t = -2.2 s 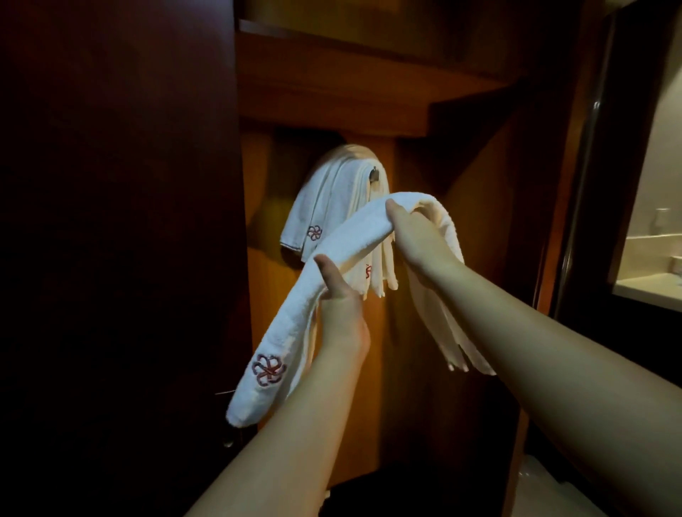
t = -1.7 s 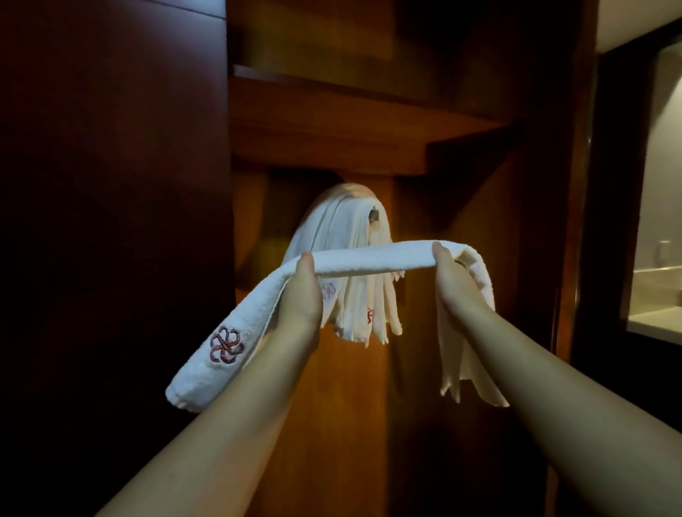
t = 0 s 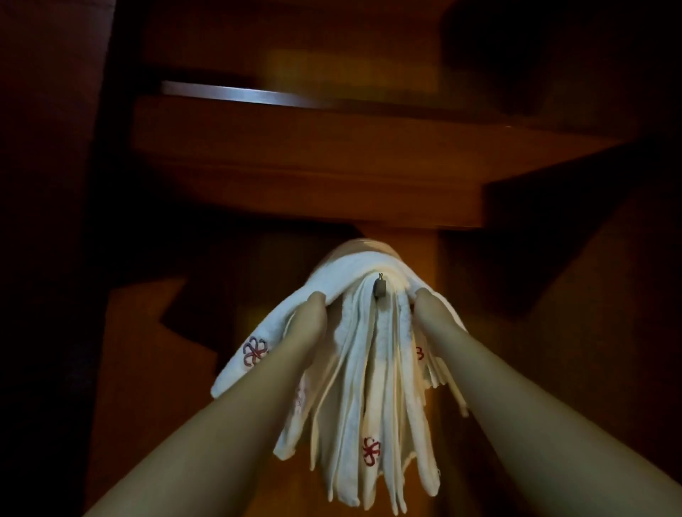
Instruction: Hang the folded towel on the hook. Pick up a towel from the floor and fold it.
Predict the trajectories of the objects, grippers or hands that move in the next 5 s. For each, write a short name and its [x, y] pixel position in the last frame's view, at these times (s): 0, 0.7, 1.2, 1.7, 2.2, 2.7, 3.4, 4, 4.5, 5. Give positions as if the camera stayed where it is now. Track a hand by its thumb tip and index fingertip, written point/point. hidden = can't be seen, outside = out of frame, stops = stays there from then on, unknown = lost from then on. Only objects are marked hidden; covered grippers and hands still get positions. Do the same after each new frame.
left hand: [325, 296]/[330, 302] [329, 342]/[340, 342] unknown
right hand: [419, 291]/[406, 302] [415, 327]/[407, 341] unknown

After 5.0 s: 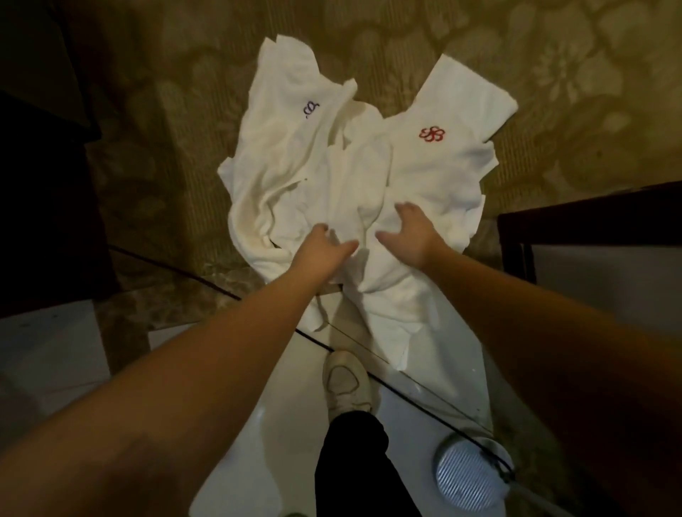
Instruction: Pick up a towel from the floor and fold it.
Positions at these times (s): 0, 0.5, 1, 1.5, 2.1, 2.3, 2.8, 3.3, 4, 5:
white towel with purple flower: [360, 203] [348, 270] [306, 339] hidden hidden hidden hidden hidden hidden hidden
left hand: [358, 241]/[330, 231] [350, 277]/[352, 279] [307, 490]/[312, 395] unknown
right hand: [376, 233]/[398, 206] [347, 281]/[353, 270] [273, 409]/[264, 306] unknown

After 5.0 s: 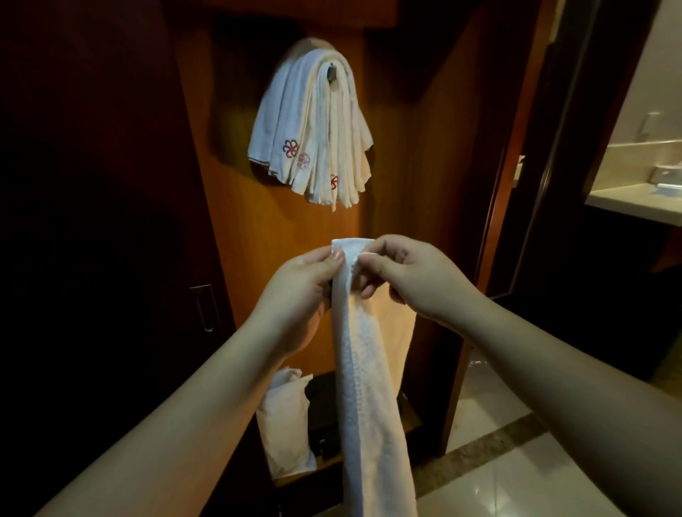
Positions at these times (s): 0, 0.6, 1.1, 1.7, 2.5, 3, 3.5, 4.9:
white towel with purple flower: [373, 394] [374, 381] [353, 386] [317, 404] [306, 425] [347, 392] [372, 395] [368, 439]
left hand: [340, 252]/[361, 259] [366, 254]/[384, 247] [332, 246]/[348, 249] [289, 262]/[305, 265] [286, 250]/[294, 268] [274, 257]/[291, 259] [304, 273]/[321, 272] [363, 366]/[379, 365]
right hand: [360, 253]/[356, 265] [365, 233]/[366, 247] [401, 330]/[406, 332] [426, 294]/[417, 290] [317, 384]/[327, 374] [411, 268]/[406, 263] [447, 286]/[416, 293] [381, 356]/[351, 358]

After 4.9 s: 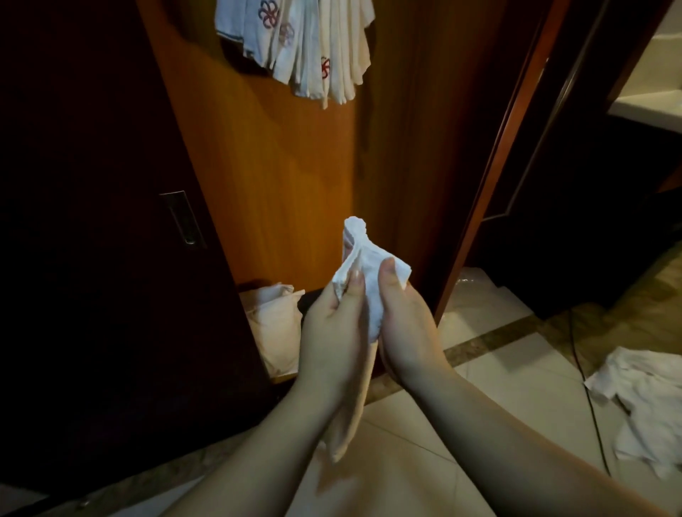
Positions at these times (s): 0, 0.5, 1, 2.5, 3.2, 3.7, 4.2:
white towel with purple flower: [362, 346] [376, 372] [387, 316] [361, 257] [372, 267] [383, 312] [410, 295]
right hand: [382, 261]/[346, 266] [393, 251]/[351, 263] [415, 222]/[388, 224] [379, 270]/[395, 246] [397, 263]/[394, 235] [408, 341]/[373, 324] [454, 255]/[396, 257]

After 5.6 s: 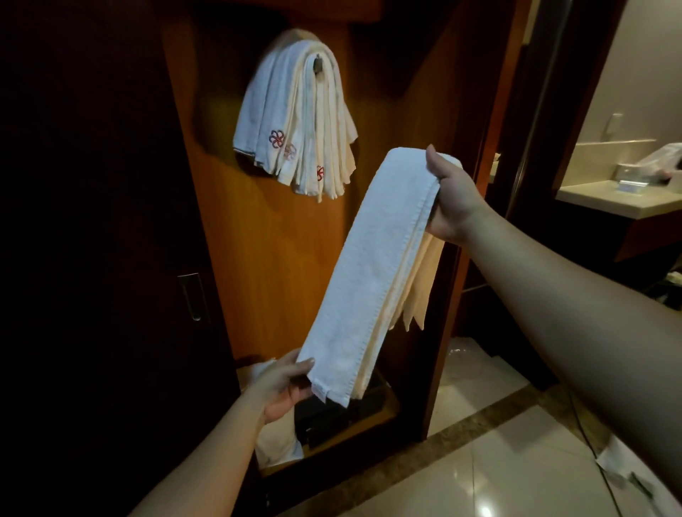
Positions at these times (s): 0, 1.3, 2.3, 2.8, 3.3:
white towel with purple flower: [405, 181] [358, 97] [334, 27] [311, 15] [302, 25]
left hand: [321, 362]/[319, 350] [313, 124]/[324, 146] unknown
right hand: [426, 149]/[398, 167] [356, 94]/[354, 117] [373, 31]/[354, 46] [343, 8]/[328, 19] [328, 24]/[317, 35]

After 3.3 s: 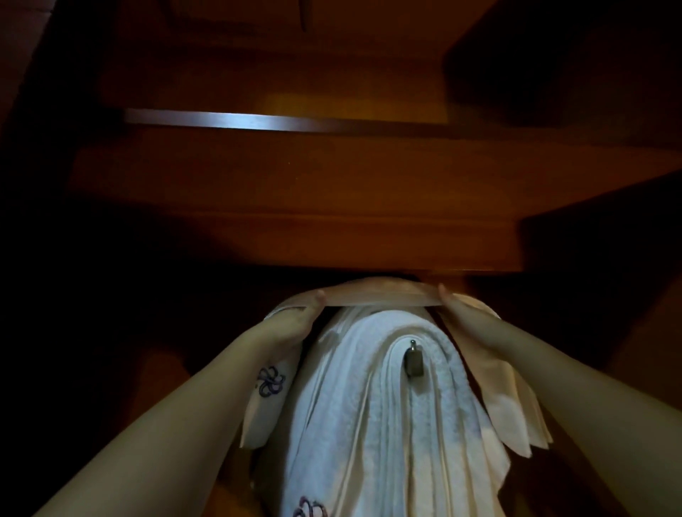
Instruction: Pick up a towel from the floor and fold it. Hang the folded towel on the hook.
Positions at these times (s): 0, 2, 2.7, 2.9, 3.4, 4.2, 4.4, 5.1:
white towel with purple flower: [382, 292] [396, 302] [396, 302] hidden hidden hidden hidden hidden
left hand: [321, 289]/[324, 295] outside unknown
right hand: [434, 284]/[415, 295] outside unknown

